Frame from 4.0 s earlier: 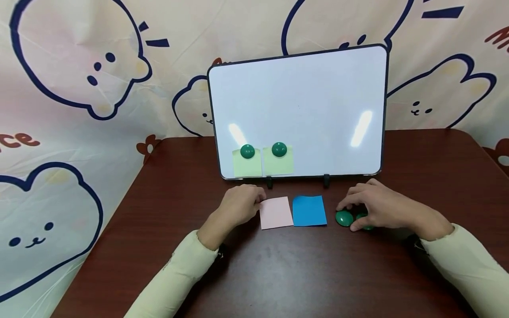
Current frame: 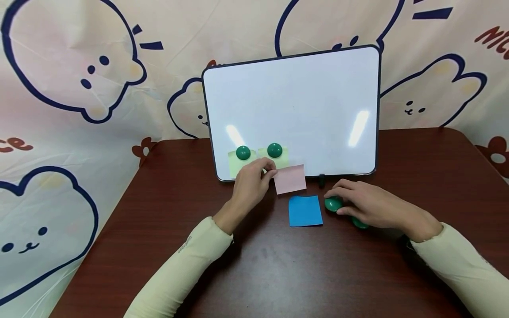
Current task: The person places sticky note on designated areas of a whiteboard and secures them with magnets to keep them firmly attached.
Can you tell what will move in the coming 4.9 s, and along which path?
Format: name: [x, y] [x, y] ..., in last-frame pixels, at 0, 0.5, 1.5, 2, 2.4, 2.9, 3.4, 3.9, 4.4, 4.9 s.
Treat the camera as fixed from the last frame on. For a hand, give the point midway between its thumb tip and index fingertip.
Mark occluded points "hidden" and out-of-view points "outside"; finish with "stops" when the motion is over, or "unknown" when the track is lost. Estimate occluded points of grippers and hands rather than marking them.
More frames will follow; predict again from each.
pink sticky note: [290, 179] [294, 175] [304, 164] [306, 161] stops
round green magnet: [333, 203] [334, 204] [334, 203] [334, 204] [334, 204] [335, 203] [335, 203] [334, 203] [335, 195] [335, 183]
left hand: [271, 171] [275, 166] [287, 155] [290, 151] stops
right hand: [326, 206] [326, 206] [326, 206] [327, 206] [327, 206] [326, 206] [327, 206] [327, 205] [328, 198] [328, 186]

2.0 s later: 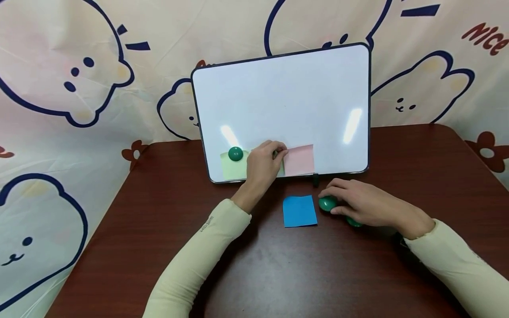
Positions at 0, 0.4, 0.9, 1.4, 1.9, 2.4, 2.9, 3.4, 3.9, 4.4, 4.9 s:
round green magnet: [328, 203] [327, 203] [328, 203] [328, 202] [328, 202] [328, 195] [327, 183] [324, 179] [317, 174] [313, 164] [308, 154]
right hand: [320, 205] [321, 206] [320, 205] [320, 205] [321, 205] [321, 197] [321, 186] [318, 181] [311, 177] [308, 166] [303, 158]

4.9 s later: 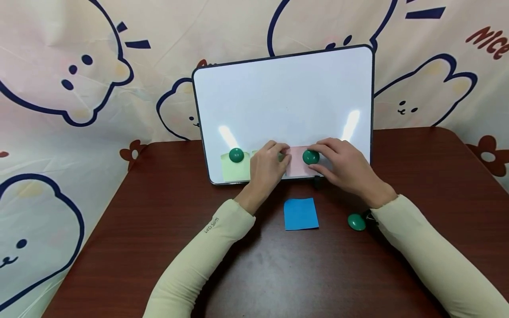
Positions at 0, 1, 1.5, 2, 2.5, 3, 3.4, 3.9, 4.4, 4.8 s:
round green magnet: [311, 156] [301, 149] stops
left hand: [284, 151] [284, 150] [284, 151] [284, 154] [284, 188] [285, 203] stops
right hand: [305, 160] [296, 152] [294, 151] [299, 149] [312, 166] [327, 188] [329, 202] [338, 220] [344, 224] [344, 224]

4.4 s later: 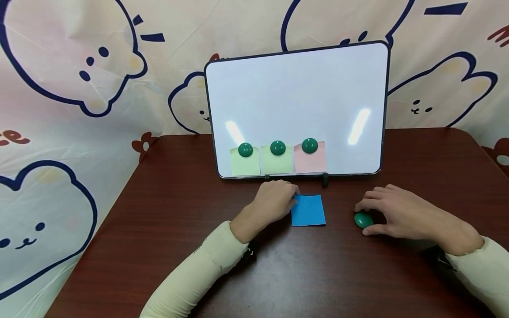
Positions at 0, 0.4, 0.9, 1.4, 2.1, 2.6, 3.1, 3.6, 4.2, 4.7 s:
blue sticky note: [308, 210] [309, 211] [309, 213] [327, 190] [332, 179] [333, 172] [338, 162] [345, 157] stops
left hand: [292, 198] [290, 198] [295, 193] [312, 179] [317, 167] [316, 161] [322, 155] [328, 148] stops

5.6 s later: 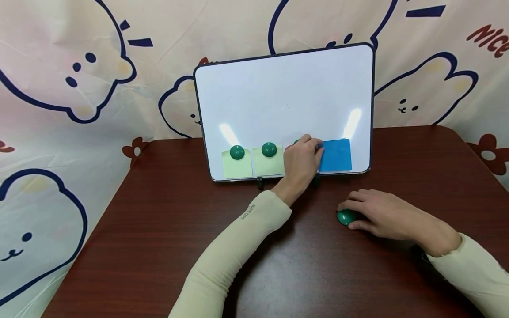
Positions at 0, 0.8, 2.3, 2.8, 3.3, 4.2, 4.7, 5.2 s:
round green magnet: [346, 216] [345, 205] [336, 179] [333, 173] [334, 164] [335, 152] [336, 144] [334, 142]
right hand: [337, 219] [338, 208] [330, 183] [328, 175] [328, 167] [328, 153] [330, 147] [329, 144]

